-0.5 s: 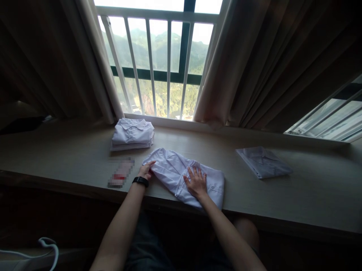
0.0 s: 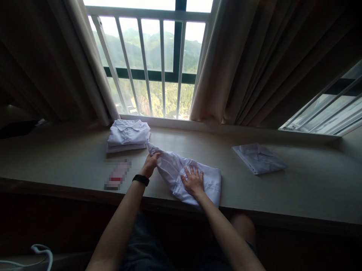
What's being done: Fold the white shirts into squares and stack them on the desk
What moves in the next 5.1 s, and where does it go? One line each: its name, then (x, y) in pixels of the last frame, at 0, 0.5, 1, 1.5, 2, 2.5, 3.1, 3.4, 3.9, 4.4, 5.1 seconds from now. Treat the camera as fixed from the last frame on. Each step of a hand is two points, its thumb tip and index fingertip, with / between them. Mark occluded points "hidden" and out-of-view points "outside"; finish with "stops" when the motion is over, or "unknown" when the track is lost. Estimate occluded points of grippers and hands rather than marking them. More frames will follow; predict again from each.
white collared shirt: (187, 178) (196, 182) (198, 182) (202, 186) (195, 186) (190, 190) (191, 185) stops
left hand: (161, 153)/(163, 153) (202, 207)/(215, 194) (187, 203)/(192, 190) (195, 176)/(195, 166) (185, 164)/(183, 167) (182, 171)/(179, 169) (179, 162)/(176, 164) (172, 168)/(170, 172) (174, 177)/(169, 178) (175, 178)/(173, 179) (174, 175)/(170, 177)
right hand: (182, 176)/(185, 167) (228, 172)/(223, 172) (217, 182)/(217, 181) (226, 185)/(228, 184) (215, 186)/(217, 179) (206, 180)/(211, 175) (205, 171)/(207, 171) (210, 177)/(213, 178) (210, 184)/(212, 186) (209, 190)/(213, 187) (209, 189)/(212, 188)

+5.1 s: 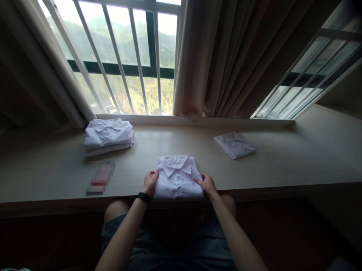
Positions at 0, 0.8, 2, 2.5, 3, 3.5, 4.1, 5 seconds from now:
white collared shirt: (178, 178) (179, 178) (177, 182) (181, 182) (179, 180) (179, 182) (179, 172) (179, 168)
left hand: (160, 171)/(157, 173) (172, 171)/(172, 163) (168, 173)/(166, 172) (169, 173)/(166, 170) (175, 183)/(174, 171) (170, 173)/(165, 165) (166, 164)/(164, 155) (177, 164)/(175, 156)
right hand: (194, 178)/(198, 177) (187, 171)/(188, 163) (190, 173)/(191, 170) (195, 172)/(196, 170) (186, 183)/(186, 172) (187, 176)/(190, 167) (193, 163)/(194, 159) (181, 165)/(182, 157)

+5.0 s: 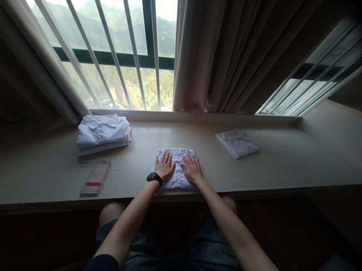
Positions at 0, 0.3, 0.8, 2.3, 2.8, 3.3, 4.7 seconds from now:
white collared shirt: (178, 169) (176, 168) (177, 170) (216, 150) (241, 133) (239, 139) (238, 140)
left hand: (176, 165)/(174, 155) (179, 174)/(179, 164) (158, 174)/(153, 168) (178, 178)/(178, 174) (183, 181)/(183, 172) (184, 181)/(183, 171) (124, 136)/(122, 135)
right hand: (180, 165)/(182, 157) (180, 175)/(179, 165) (205, 185)/(206, 178) (220, 146)/(222, 140) (253, 136)/(252, 135) (246, 146)/(249, 146) (215, 162)/(214, 162)

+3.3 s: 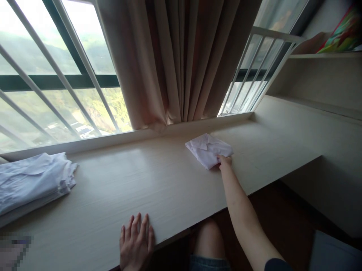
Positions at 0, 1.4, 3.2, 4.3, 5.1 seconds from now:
white collared shirt: (34, 179) (32, 185) (112, 196) (165, 152) (149, 236)
left hand: (150, 230)/(149, 214) (49, 192)/(47, 190) outside unknown
right hand: (216, 155)/(219, 154) (188, 183)/(188, 182) unknown

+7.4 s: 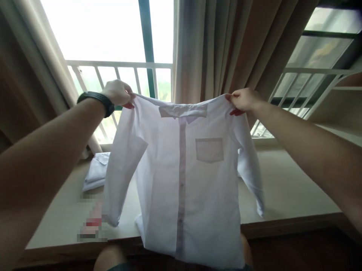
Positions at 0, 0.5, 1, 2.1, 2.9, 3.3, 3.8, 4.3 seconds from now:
white collared shirt: (184, 177) (183, 103) (180, 183) (179, 194) (180, 196) (178, 195) (177, 192) (174, 191)
left hand: (136, 94)/(126, 101) (125, 69)/(114, 72) (141, 220)/(144, 216) (128, 230)/(126, 228) (131, 234)/(129, 228) (133, 233)/(129, 229) (184, 215)/(185, 205) (187, 214)/(188, 202)
right hand: (224, 95)/(230, 104) (265, 81)/(263, 83) (222, 213)/(217, 208) (229, 220)/(231, 215) (238, 191)/(234, 191) (235, 199)/(234, 199) (229, 203)/(229, 200) (241, 181)/(232, 180)

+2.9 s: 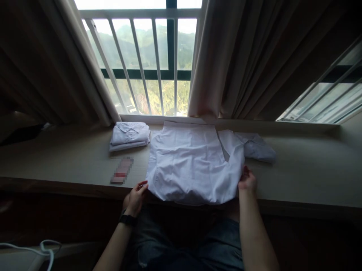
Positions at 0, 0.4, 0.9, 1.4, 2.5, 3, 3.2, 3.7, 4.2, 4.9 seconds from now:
white collared shirt: (191, 164) (189, 164) (189, 161) (185, 160) (184, 159) (185, 161) (185, 157) (188, 156) (187, 160) (192, 159)
left hand: (149, 185)/(147, 181) (150, 185)/(147, 182) (193, 180)/(195, 173) (196, 180)/(197, 171) (195, 179)/(197, 170) (195, 178)/(197, 169) (196, 178)/(197, 169) (196, 177)/(198, 169) (196, 179)/(198, 169) (223, 193)/(229, 184)
right hand: (251, 168)/(246, 168) (245, 175)/(244, 175) (238, 177)/(239, 175) (257, 160)/(247, 158) (315, 219)/(309, 216) (330, 210)/(329, 207) outside outside outside outside

